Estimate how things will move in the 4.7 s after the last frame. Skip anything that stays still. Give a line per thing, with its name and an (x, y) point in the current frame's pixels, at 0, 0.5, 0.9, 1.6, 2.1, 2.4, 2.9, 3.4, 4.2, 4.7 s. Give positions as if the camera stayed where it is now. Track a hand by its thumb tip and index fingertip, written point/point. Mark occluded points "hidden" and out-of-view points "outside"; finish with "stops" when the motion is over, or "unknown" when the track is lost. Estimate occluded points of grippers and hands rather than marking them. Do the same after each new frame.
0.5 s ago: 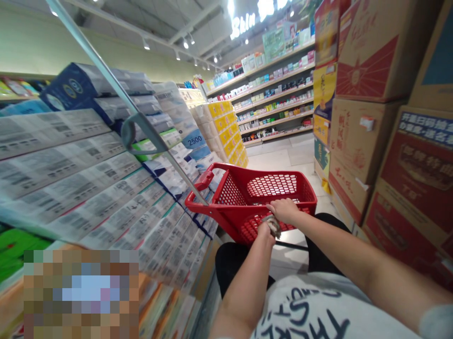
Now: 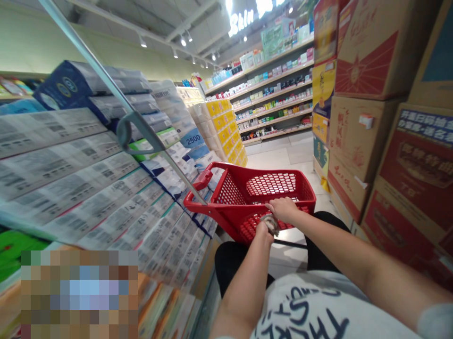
crumpled beige cleaning rag: (273, 223) (273, 223) (272, 220) (273, 224) (274, 223) (273, 225) (273, 223) (272, 220) (279, 199) (275, 205)
right hand: (266, 204)/(272, 207) (266, 204)/(272, 208) (266, 204)/(272, 208) (266, 204)/(272, 207) (266, 204)/(272, 207) (266, 204)/(273, 207) (267, 204)/(273, 207) (267, 206)/(272, 208) (279, 199)/(278, 188) (278, 205)/(272, 203)

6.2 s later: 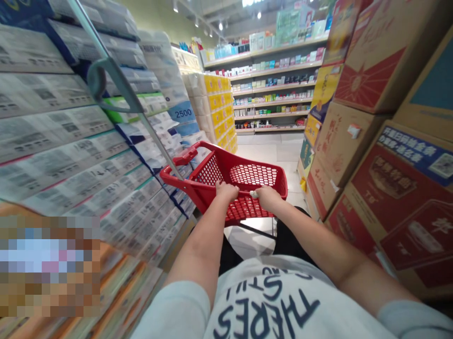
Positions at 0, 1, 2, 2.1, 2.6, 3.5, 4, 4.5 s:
crumpled beige cleaning rag: (254, 195) (250, 199) (256, 200) (254, 199) (249, 200) (250, 202) (260, 201) (262, 201)
right hand: (261, 199)/(257, 197) (257, 206)/(252, 203) (261, 204)/(256, 202) (261, 204)/(256, 203) (256, 204)/(252, 203) (256, 205)/(250, 204) (267, 205)/(264, 206) (269, 204)/(267, 205)

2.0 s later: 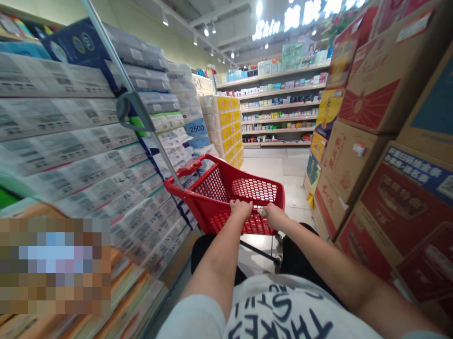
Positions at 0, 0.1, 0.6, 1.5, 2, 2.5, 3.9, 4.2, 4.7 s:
right hand: (268, 218)/(263, 216) (267, 218)/(263, 216) (263, 217)/(259, 216) (263, 219)/(256, 217) (274, 219)/(270, 220) (276, 219)/(274, 219) (254, 233)/(253, 234) stops

